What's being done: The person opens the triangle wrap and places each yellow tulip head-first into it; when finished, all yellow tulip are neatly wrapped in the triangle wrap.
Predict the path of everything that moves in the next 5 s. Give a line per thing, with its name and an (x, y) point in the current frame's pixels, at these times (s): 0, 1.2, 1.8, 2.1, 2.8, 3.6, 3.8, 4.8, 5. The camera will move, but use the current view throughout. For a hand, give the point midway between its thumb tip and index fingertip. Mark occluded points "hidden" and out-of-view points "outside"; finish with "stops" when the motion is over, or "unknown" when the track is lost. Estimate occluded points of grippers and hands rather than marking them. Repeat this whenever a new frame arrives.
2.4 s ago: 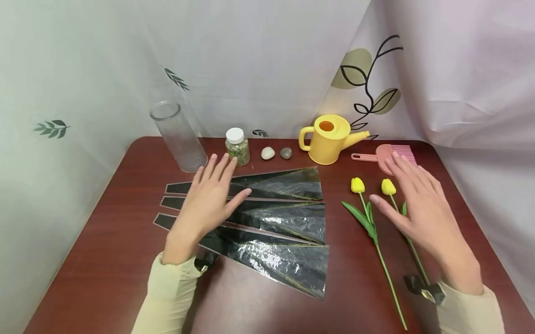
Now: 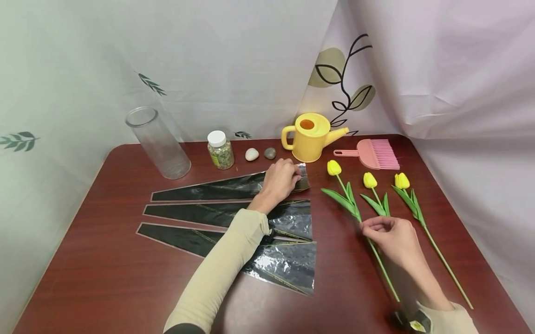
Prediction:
yellow tulip: (360, 224) (374, 185) (375, 174) (345, 175) (304, 181) (300, 183) (300, 184) (264, 186) (263, 186)
right hand: (362, 230) (375, 184) (364, 173) (340, 175) (306, 182) (345, 173) (345, 174) (312, 182) (310, 182)

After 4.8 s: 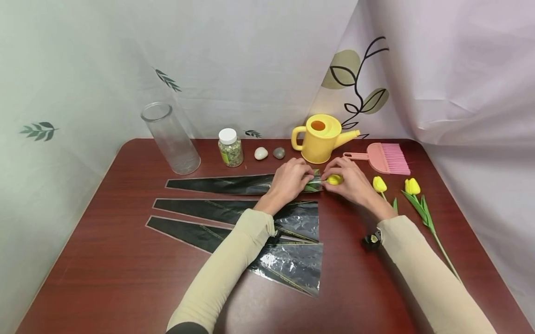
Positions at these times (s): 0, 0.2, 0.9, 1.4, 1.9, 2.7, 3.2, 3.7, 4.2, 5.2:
yellow tulip: (273, 186) (272, 185) (273, 187) (269, 184) (255, 184) stops
yellow tulip: (402, 241) (402, 241) (402, 241) (402, 241) (402, 241) (402, 241) (402, 241) (403, 243) (402, 242) (405, 215)
left hand: (311, 177) (311, 177) (311, 176) (312, 176) (313, 174) (315, 176) (310, 204) (303, 223) (303, 220) (306, 217)
right hand: (321, 183) (319, 183) (339, 183) (335, 181) (320, 179) (348, 180) (406, 225) (407, 255) (403, 246) (402, 218)

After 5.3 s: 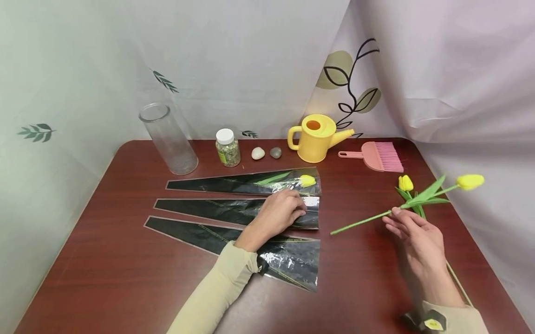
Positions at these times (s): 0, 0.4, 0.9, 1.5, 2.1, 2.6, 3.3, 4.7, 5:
yellow tulip: (400, 209) (391, 208) (329, 213) (317, 215) (317, 214) (317, 214) (296, 219) (276, 215) (276, 215)
right hand: (395, 212) (381, 209) (330, 214) (343, 214) (360, 214) (360, 214) (335, 223) (332, 216) (343, 219)

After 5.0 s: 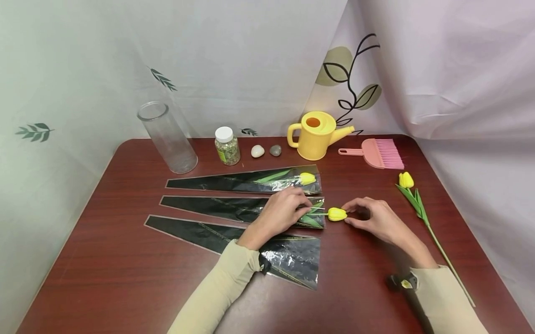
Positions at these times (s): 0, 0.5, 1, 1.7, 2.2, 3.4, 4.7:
yellow tulip: (276, 213) (267, 209) (266, 209) (253, 207) (248, 208) stops
left hand: (309, 211) (308, 208) (308, 205) (310, 206) (311, 205) (301, 261) (302, 260)
right hand: (343, 217) (334, 215) (332, 213) (321, 210) (387, 208) (430, 229) (431, 230)

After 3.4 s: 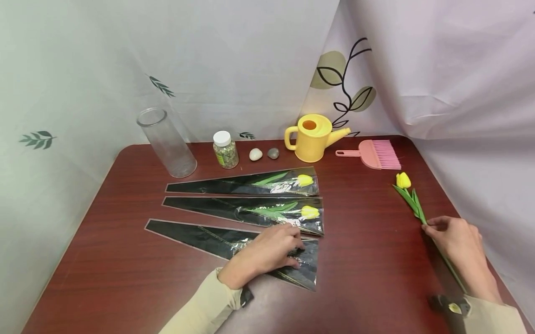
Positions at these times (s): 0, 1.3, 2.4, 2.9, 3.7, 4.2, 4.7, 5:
yellow tulip: (427, 229) (425, 227) (418, 228) (421, 226) (403, 245) (345, 250) (319, 249) (316, 251)
left hand: (299, 262) (300, 260) (307, 256) (308, 255) stops
right hand: (427, 228) (428, 229) (418, 226) (421, 225) (397, 248) (343, 253) (328, 256) (330, 262)

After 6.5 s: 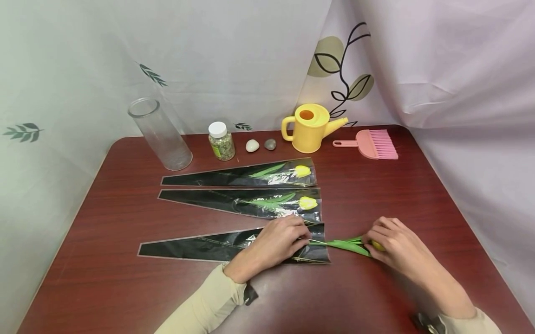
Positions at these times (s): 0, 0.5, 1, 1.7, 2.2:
yellow tulip: (313, 243) (285, 245) (274, 244) stops
right hand: (366, 246) (339, 249) (331, 249) (349, 247) (347, 250)

